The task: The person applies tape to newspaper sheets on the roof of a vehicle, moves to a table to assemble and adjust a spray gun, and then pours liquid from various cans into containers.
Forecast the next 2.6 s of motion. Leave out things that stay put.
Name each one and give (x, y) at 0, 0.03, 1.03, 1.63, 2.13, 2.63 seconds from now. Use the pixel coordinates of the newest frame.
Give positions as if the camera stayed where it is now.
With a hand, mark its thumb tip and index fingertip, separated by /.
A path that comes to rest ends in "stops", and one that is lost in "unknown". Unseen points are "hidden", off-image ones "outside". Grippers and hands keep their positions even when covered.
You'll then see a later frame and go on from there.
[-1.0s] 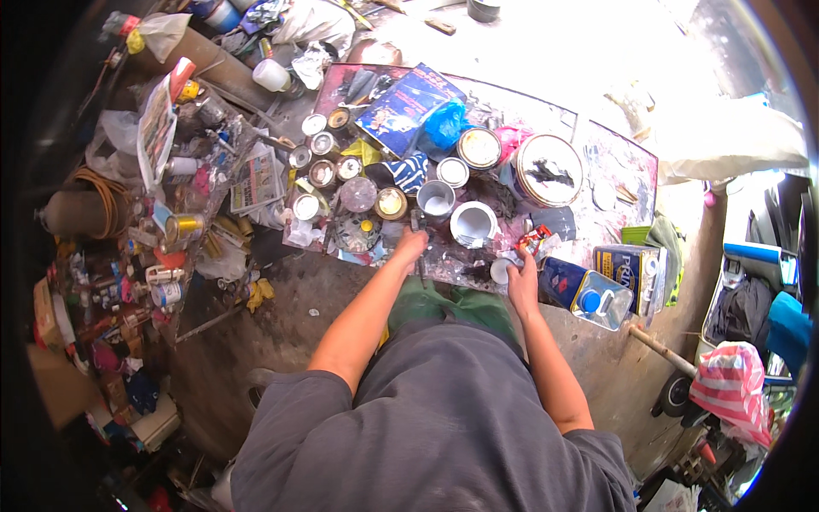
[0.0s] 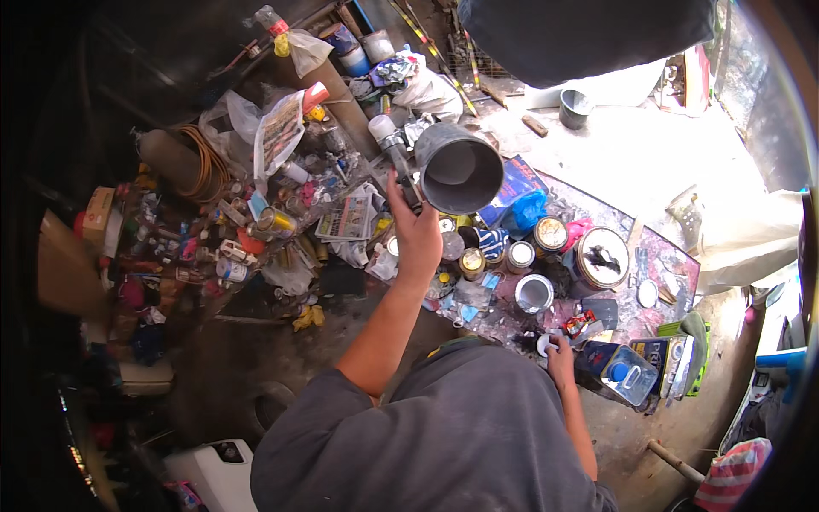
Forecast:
spray gun with metal cup: (438, 166) (432, 169) (479, 302) (476, 306) (475, 310) (464, 304)
small mesh strainer: hidden hidden (529, 294) (532, 294) (531, 293) (549, 340)
left hand: (434, 192)/(398, 168) (427, 192)/(393, 171) (461, 328)/(458, 301) (453, 329)/(450, 300) (451, 332)/(449, 304) (445, 331)/(442, 303)
right hand: (547, 347)/(550, 338) (548, 349)/(550, 339) (553, 365)/(554, 358) (552, 317)/(561, 303) (542, 305)/(544, 302) (583, 323)/(583, 328)

